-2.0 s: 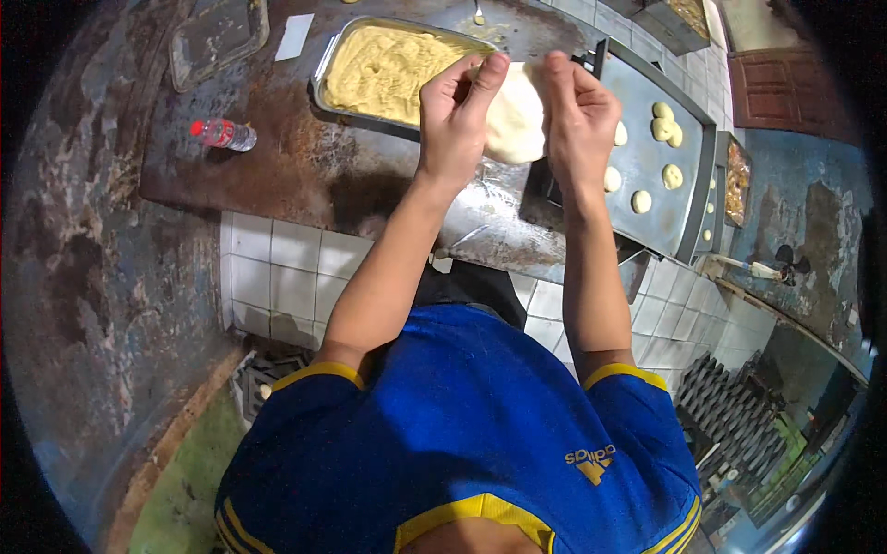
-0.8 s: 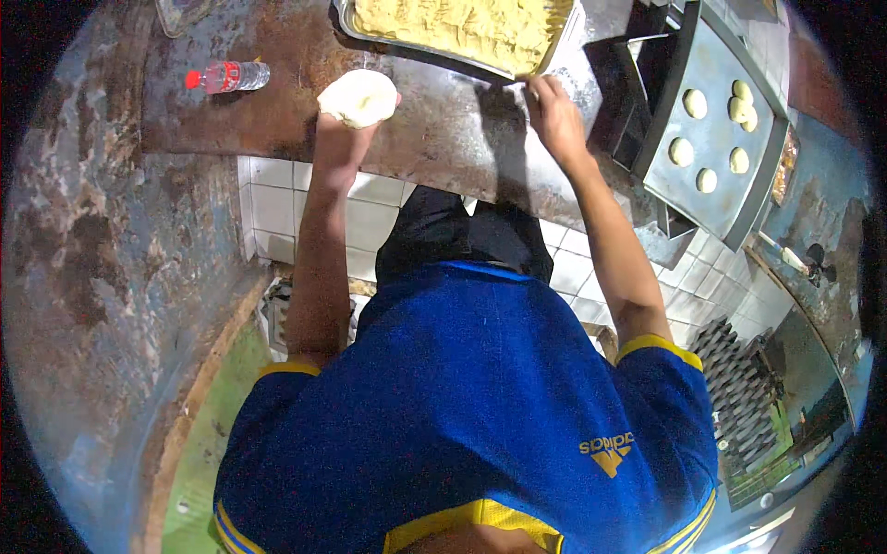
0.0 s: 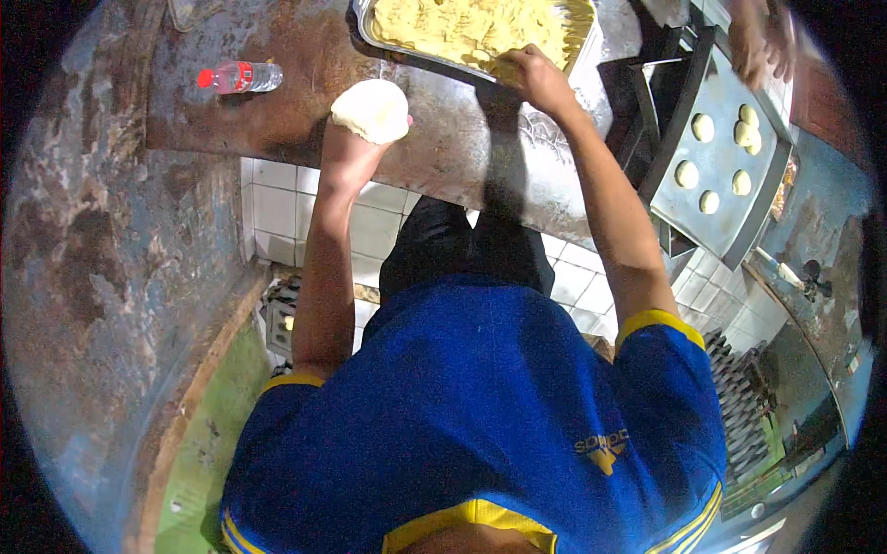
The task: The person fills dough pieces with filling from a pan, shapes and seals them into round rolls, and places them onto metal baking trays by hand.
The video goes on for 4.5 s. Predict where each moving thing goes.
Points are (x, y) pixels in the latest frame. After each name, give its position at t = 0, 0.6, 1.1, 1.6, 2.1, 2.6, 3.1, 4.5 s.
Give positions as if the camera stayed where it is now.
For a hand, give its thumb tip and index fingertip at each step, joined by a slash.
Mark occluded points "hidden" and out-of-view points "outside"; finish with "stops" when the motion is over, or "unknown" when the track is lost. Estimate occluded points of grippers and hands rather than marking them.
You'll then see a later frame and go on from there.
pale dough piece: (371, 111) (423, 102) (440, 101) (523, 143) (530, 130) (538, 133) (579, 119) (756, 251)
small metal spoon: (504, 66) (443, 96) (515, 157) (526, 207) (526, 207) (526, 207) (526, 207) hidden
left hand: (409, 121)/(395, 106) (456, 122)/(435, 88) (472, 115)/(469, 103) (535, 192)/(549, 147) (547, 158)/(561, 124) (541, 153)/(563, 121) (590, 118)/(597, 113) (752, 261)/(771, 242)
right hand: (512, 73)/(504, 60) (510, 134)/(469, 98) (527, 182)/(527, 165) (507, 206)/(542, 122) (565, 183)/(591, 104) (564, 169)/(571, 129) (591, 161)/(610, 108) (763, 269)/(775, 253)

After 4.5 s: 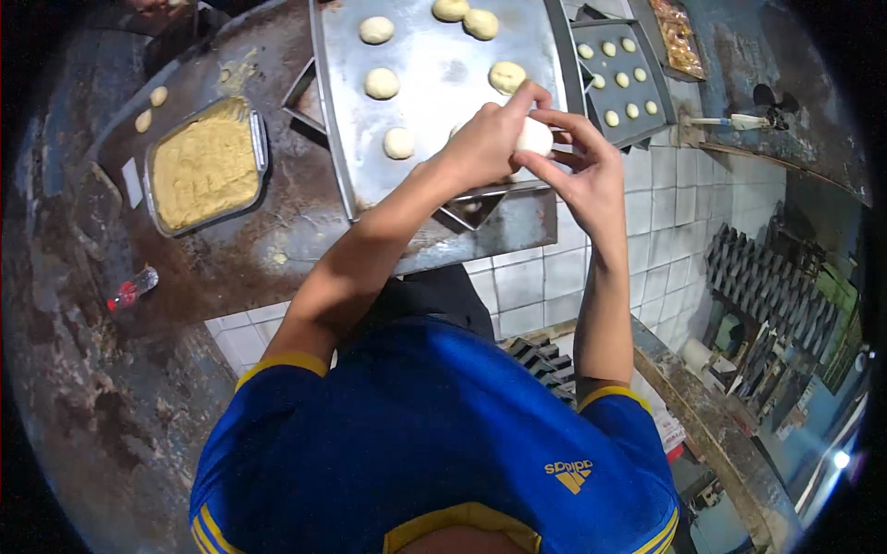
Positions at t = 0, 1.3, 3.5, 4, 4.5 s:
pale dough piece: (507, 78) (502, 79) (172, 288) stops
small metal spoon: hidden hidden (298, 217) (265, 164) (264, 177)
left hand: (537, 157)/(538, 107) (533, 178)/(545, 154) (180, 287)/(169, 277) stops
right hand: (522, 158)/(533, 118) (513, 78)/(512, 74) (300, 229)/(292, 219) (273, 159)/(264, 156) (265, 177)/(273, 172)

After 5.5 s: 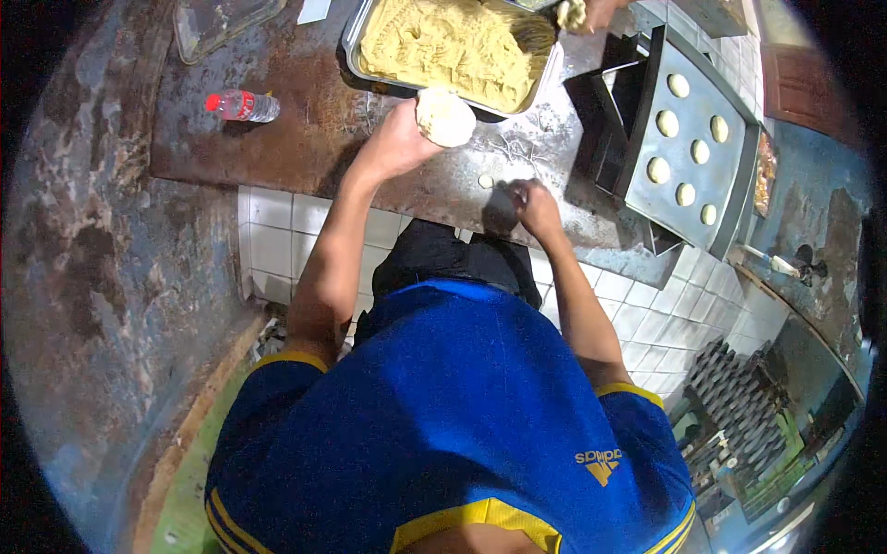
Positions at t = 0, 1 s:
pale dough piece: (445, 118) (474, 136)
small metal spoon: (500, 186) (497, 209)
left hand: (457, 138)/(452, 110) (478, 126)/(497, 111)
right hand: (508, 194)/(514, 181) (471, 171)/(469, 92)

